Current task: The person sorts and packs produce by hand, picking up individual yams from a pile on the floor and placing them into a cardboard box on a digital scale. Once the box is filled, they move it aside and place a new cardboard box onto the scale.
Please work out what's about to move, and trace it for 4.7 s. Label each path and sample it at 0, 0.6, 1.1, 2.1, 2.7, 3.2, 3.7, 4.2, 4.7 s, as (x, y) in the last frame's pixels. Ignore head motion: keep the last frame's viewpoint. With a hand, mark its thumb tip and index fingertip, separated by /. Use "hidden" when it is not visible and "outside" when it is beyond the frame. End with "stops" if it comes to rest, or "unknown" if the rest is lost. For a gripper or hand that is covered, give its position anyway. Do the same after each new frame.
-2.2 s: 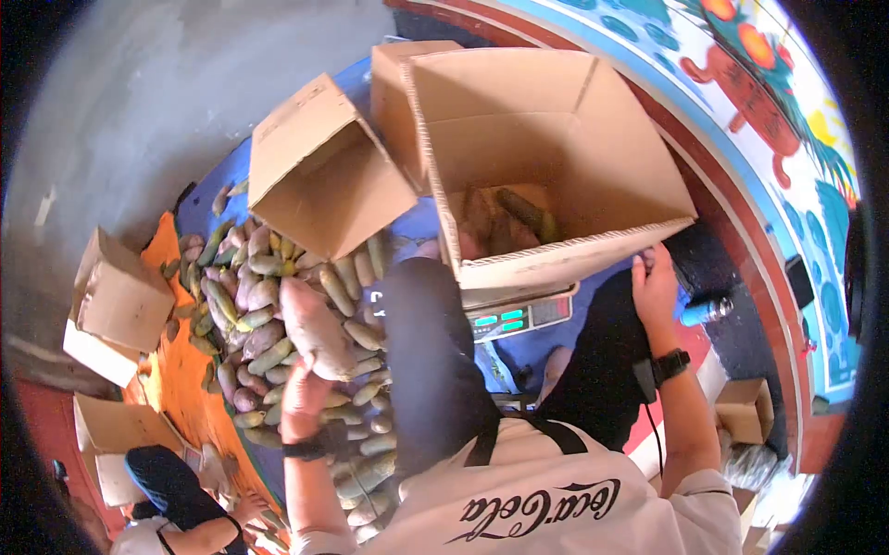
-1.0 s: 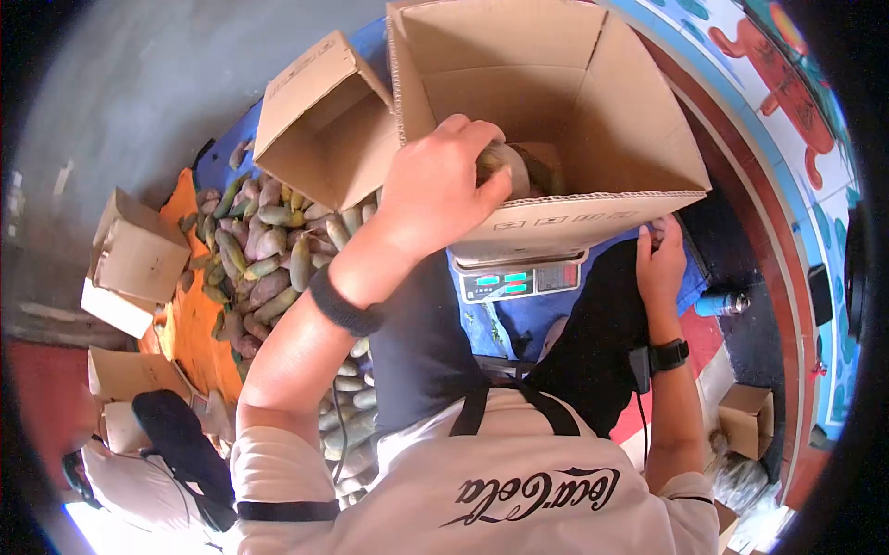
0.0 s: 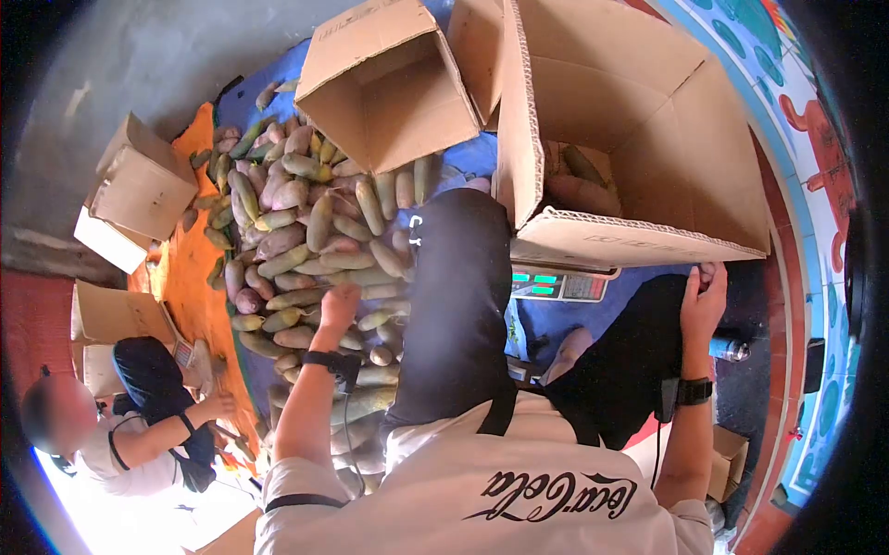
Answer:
green yam: hidden hidden hidden (304, 376) (313, 305) (391, 128) hidden hidden hidden
left hand: (355, 292)/(355, 289) (390, 356)/(387, 351) (318, 379)/(305, 363) (295, 380)/(294, 381) (301, 313)/(309, 317) (322, 200)/(346, 193) (571, 209)/(569, 170) (355, 284)/(354, 280) (373, 383)/(368, 376)

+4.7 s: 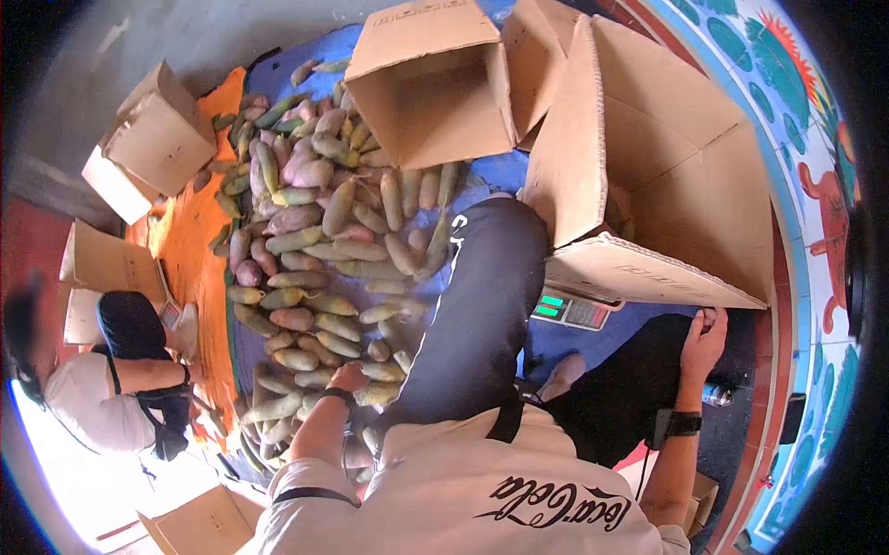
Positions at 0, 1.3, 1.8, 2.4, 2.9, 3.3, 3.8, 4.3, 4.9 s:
brownish yam: (382, 370) (382, 370) (385, 370) (376, 236) (679, 198) hidden hidden hidden hidden
left hand: (365, 377)/(361, 369) (366, 411)/(366, 395) (382, 355)/(385, 344) (356, 260)/(343, 244) (623, 188)/(637, 146) (403, 217)/(404, 207) (369, 339)/(367, 338) (399, 342)/(392, 323) (400, 347)/(391, 334)

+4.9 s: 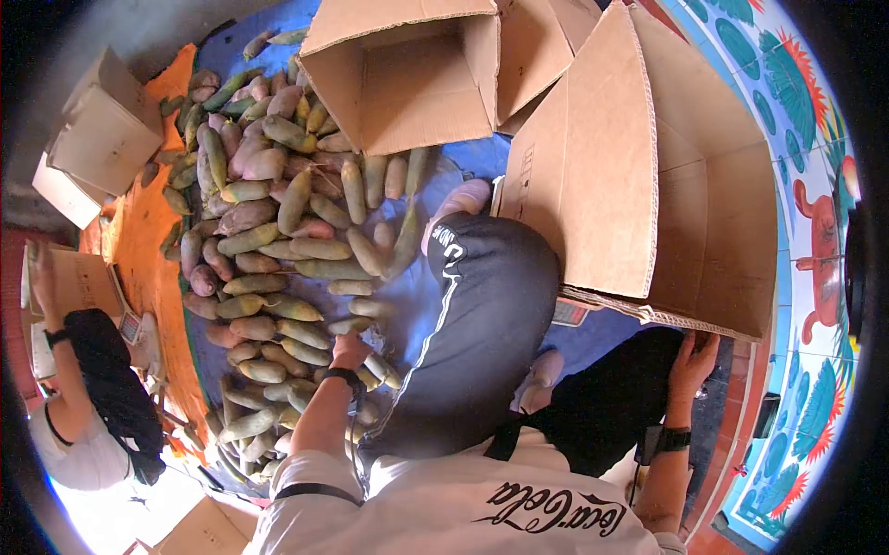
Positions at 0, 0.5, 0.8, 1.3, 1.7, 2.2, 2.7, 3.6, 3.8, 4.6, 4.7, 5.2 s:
long green yam: (378, 366) (376, 366) (360, 313) (649, 190) hidden hidden hidden (633, 278) stops
short tan-green yam: (367, 251) (367, 251) (367, 251) (367, 251) (367, 251) (367, 251) (367, 251) (367, 251) (367, 251) (368, 254) (381, 214) (753, 230)
left hand: (371, 351)/(359, 336) (377, 367)/(364, 348) (352, 320)/(331, 303) (567, 282)/(541, 201) (613, 255)/(620, 188) (367, 261)/(371, 251) (355, 295)/(358, 292) (387, 290)/(377, 271) (384, 296)/(380, 280) (360, 265)/(361, 267) (371, 259)/(379, 265) (731, 353)/(756, 306)

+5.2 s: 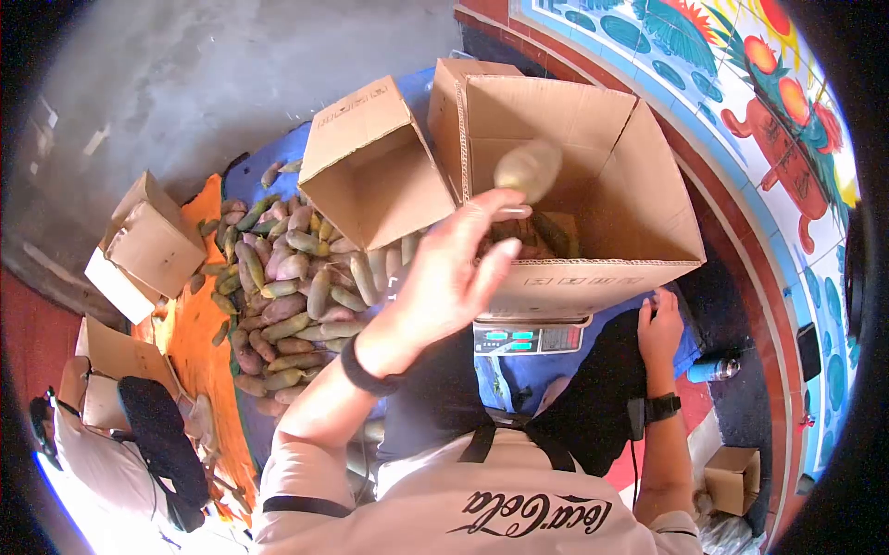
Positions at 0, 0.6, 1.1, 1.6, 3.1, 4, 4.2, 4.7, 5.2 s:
long dark green yam: (340, 329) (340, 329) (340, 329) (340, 329) (360, 343) (355, 321) (350, 291) (379, 209) (554, 205)
left hand: (502, 242)/(510, 206) (354, 283)/(357, 278) (367, 368)/(367, 367) (389, 367)/(386, 365) (366, 359)/(366, 356) (324, 320)/(322, 331) (308, 300)/(315, 307) (300, 250)/(314, 233) (462, 179)/(463, 162)

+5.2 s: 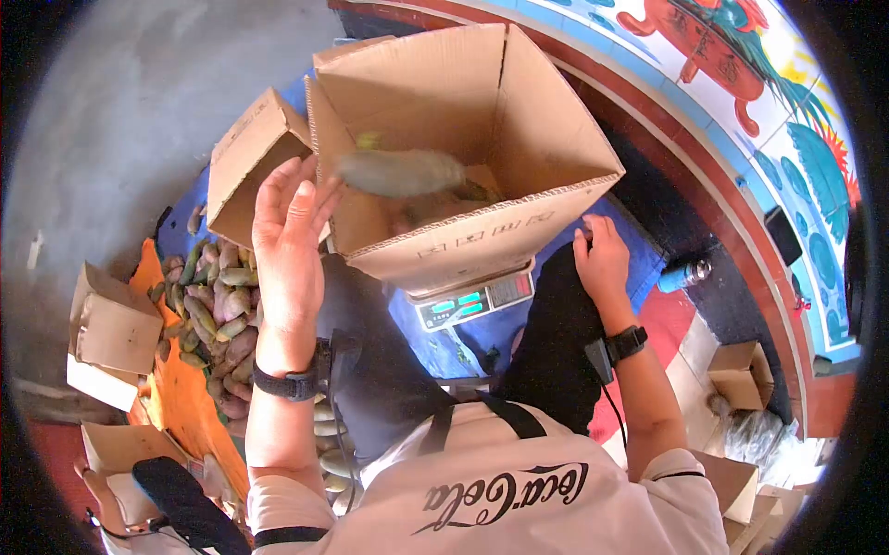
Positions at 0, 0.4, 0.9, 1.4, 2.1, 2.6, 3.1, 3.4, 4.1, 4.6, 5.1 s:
large cardboard box: (458, 160) (458, 160) (458, 160) (458, 160) (423, 153) (430, 163) (482, 153) (602, 182) (686, 386) (693, 401) (698, 399)
left hand: (293, 185)/(298, 165) (241, 257)/(244, 238) (240, 331)/(247, 321) (248, 310)/(261, 294) (311, 166)/(303, 182) (326, 164)/(318, 170) (341, 148)/(337, 144) (485, 106)/(477, 117) (652, 352)/(636, 348) (575, 220)/(566, 220) (436, 280)/(430, 256)
right hand: (581, 233)/(588, 220) (582, 233)/(588, 221) (584, 232)/(592, 221) (598, 219)/(602, 213) (565, 112)/(572, 118) (564, 134)/(560, 129) (635, 205)/(629, 204) (727, 266)/(721, 273) (732, 447)/(734, 452) (766, 390)/(768, 396) (672, 211)/(673, 213)

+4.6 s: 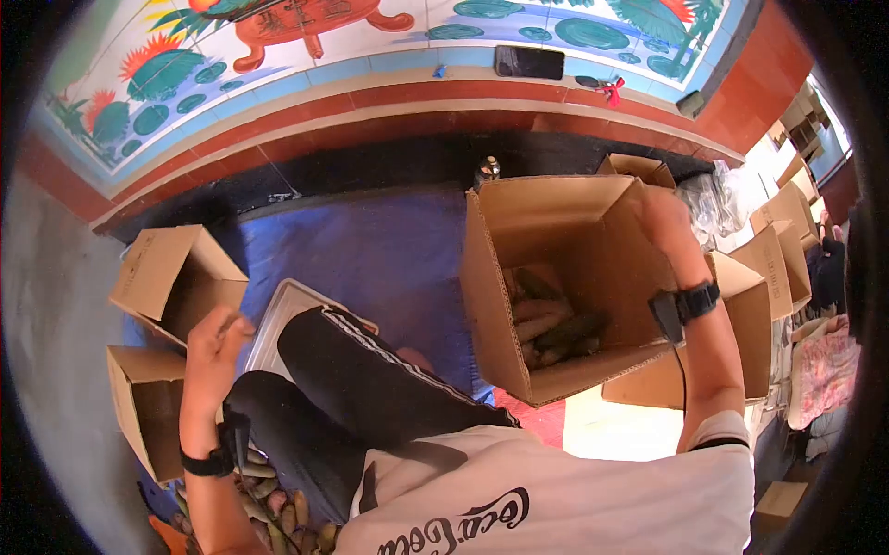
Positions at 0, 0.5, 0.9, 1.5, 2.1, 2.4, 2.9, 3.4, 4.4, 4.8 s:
large cardboard box: (569, 284) (566, 283) (566, 283) (573, 287) (602, 255) (590, 268) (608, 276) (618, 280) stops
left hand: (245, 328)/(243, 332) (257, 417)/(243, 404) (271, 446)/(238, 424) (275, 445)/(236, 422) (275, 444)/(236, 423) (276, 452)/(235, 429) (275, 457)/(233, 433) (280, 442)/(242, 414) (285, 430)/(248, 403) (280, 432)/(247, 407)
right hand: (632, 205)/(642, 205) (347, 199)/(355, 195) (404, 265)/(406, 265) (462, 314)/(464, 315) (513, 281)/(513, 274) (500, 300)/(501, 291) (529, 311)/(532, 308) (491, 294)/(496, 293) (712, 301)/(714, 303) (720, 304)/(717, 310)

